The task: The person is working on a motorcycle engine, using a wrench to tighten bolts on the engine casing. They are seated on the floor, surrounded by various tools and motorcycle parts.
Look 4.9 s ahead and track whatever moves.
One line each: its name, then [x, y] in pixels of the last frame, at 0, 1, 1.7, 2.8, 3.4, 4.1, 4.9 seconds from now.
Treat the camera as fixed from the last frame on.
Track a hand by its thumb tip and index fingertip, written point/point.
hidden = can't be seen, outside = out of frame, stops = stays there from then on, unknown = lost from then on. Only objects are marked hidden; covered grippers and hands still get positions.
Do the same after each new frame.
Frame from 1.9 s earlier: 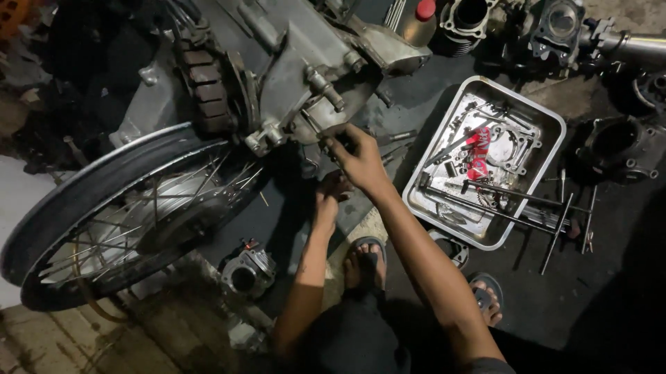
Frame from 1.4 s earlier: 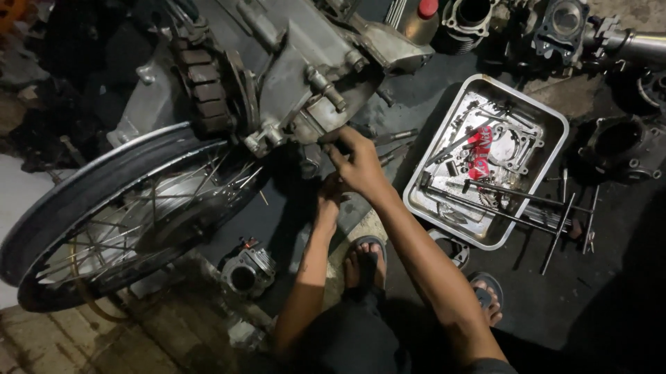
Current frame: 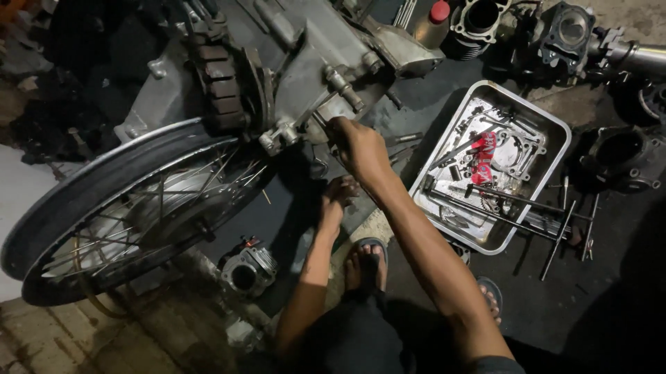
long T-handle socket wrench: [497, 219] [497, 219] [619, 225] [567, 225] [558, 217] [501, 269] [428, 230]
left hand: [355, 187]/[341, 176] [360, 188]/[361, 181] [427, 196]/[427, 187] [419, 202]/[419, 195] [401, 156]/[383, 157] [342, 142]/[353, 129] [370, 176]/[377, 184]
right hand: [339, 143]/[335, 127] [403, 182]/[392, 170] [559, 248]/[561, 229] [559, 222]/[568, 225] [507, 226]/[498, 224] [443, 243]/[431, 222] [422, 240]/[418, 248]

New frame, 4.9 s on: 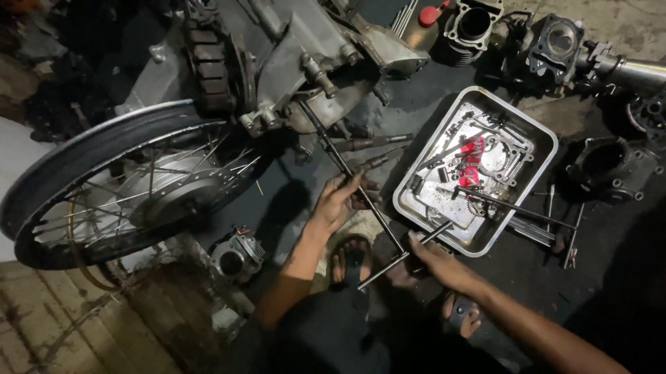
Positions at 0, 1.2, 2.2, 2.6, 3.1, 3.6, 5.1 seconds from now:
left hand: [360, 174]/[366, 183] [363, 177]/[363, 181] [354, 172]/[354, 175] [365, 170]/[359, 177] [360, 172]/[365, 166] [359, 170]/[357, 177] [362, 172]/[363, 180]
right hand: [406, 239]/[405, 248] [392, 211]/[405, 230] [373, 218]/[373, 219] [379, 225]/[395, 219] [378, 220]/[387, 227] [393, 223]/[385, 204] [434, 249]/[431, 244]

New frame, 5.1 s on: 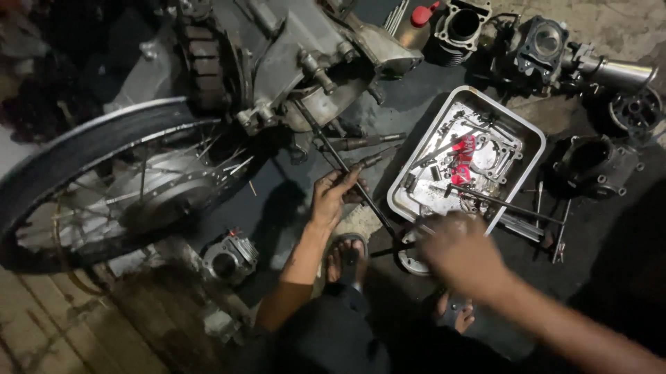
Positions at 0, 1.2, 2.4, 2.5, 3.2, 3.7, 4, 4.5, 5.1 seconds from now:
long T-handle socket wrench: [359, 190] [362, 188] [366, 186] [367, 188] [359, 182] [360, 187] [364, 181] [368, 178] [363, 183]
left hand: [356, 170]/[356, 178] [358, 168]/[352, 167] [354, 170]/[356, 174] [357, 170]/[356, 174] [364, 180]/[344, 166] [369, 182]/[349, 169] [364, 176]/[350, 165] [361, 164]/[358, 161] [360, 161]/[347, 154]
right hand: [428, 246]/[425, 241] [413, 247]/[407, 233] [407, 261]/[414, 238] [409, 257]/[412, 234] [401, 234]/[404, 247] [398, 237]/[404, 244] [454, 211]/[457, 200] [408, 204]/[409, 179] [376, 206]/[376, 196]

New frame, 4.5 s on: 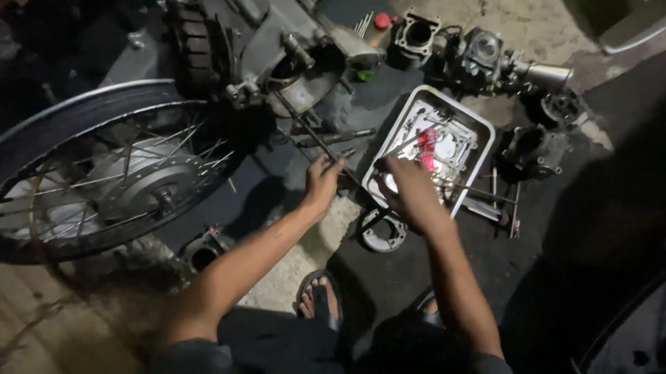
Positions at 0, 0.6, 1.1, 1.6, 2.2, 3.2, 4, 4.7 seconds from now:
long engine bolt: [286, 105] [286, 111] [288, 112] [289, 112] [289, 109] [283, 108] [292, 117] [297, 116]
left hand: [338, 160]/[336, 159] [337, 156]/[325, 155] [336, 155]/[319, 157] [334, 154]/[318, 156] [339, 152]/[324, 152] [331, 146]/[315, 148] [334, 146]/[318, 149] [335, 144]/[313, 143]
right hand: [383, 190]/[382, 166] [355, 198]/[354, 190] [353, 197]/[355, 189] [346, 186]/[350, 180] [335, 190]/[348, 186] [357, 196]/[357, 189] [359, 196]/[355, 181] [432, 162]/[422, 163]

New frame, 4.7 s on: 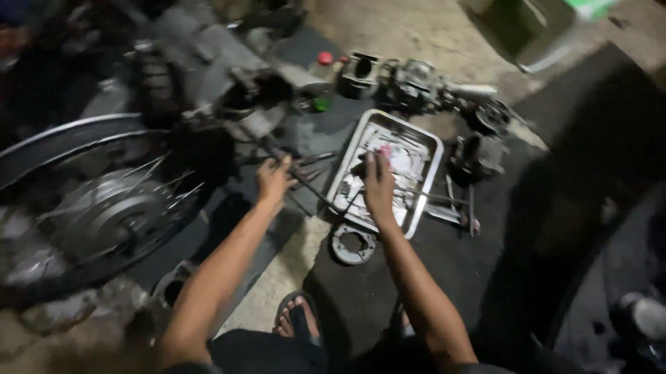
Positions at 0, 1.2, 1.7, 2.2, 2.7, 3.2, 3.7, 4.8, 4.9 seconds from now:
long T-handle socket wrench: [306, 184] [296, 177] [292, 180] [301, 183] [296, 179] [295, 180] [304, 193] [299, 184] [299, 185]
left hand: [287, 158]/[271, 162] [282, 155]/[270, 160] [283, 153]/[271, 156] [285, 156]/[276, 162] [284, 158]/[273, 161] [278, 156]/[276, 161] [282, 156]/[275, 164] [285, 158]/[286, 162] [285, 161]/[285, 164]
right hand: [366, 158]/[360, 162] [318, 187]/[320, 180] [306, 189]/[303, 188] [351, 173]/[349, 160] [322, 203]/[317, 190] [302, 190]/[307, 192] [313, 179]/[318, 190] [305, 191]/[307, 191] [307, 189]/[311, 191]

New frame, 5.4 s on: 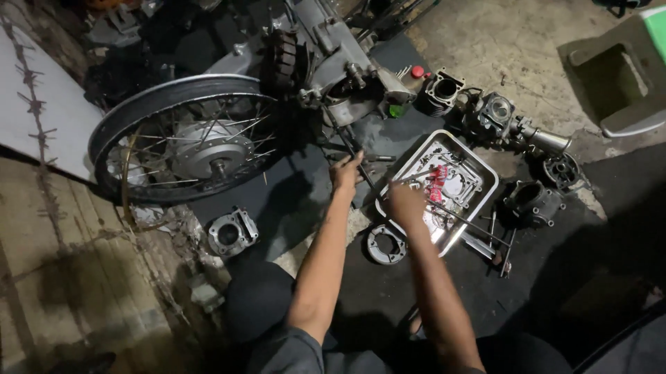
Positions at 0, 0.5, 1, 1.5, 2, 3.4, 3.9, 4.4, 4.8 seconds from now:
right hand: [387, 200]/[390, 188] [380, 182]/[369, 194] [390, 208]/[387, 218] [405, 221]/[413, 194] [406, 213]/[410, 212] [383, 216]/[384, 221] [389, 216]/[394, 214] [392, 216]/[395, 224] [391, 204]/[382, 219]

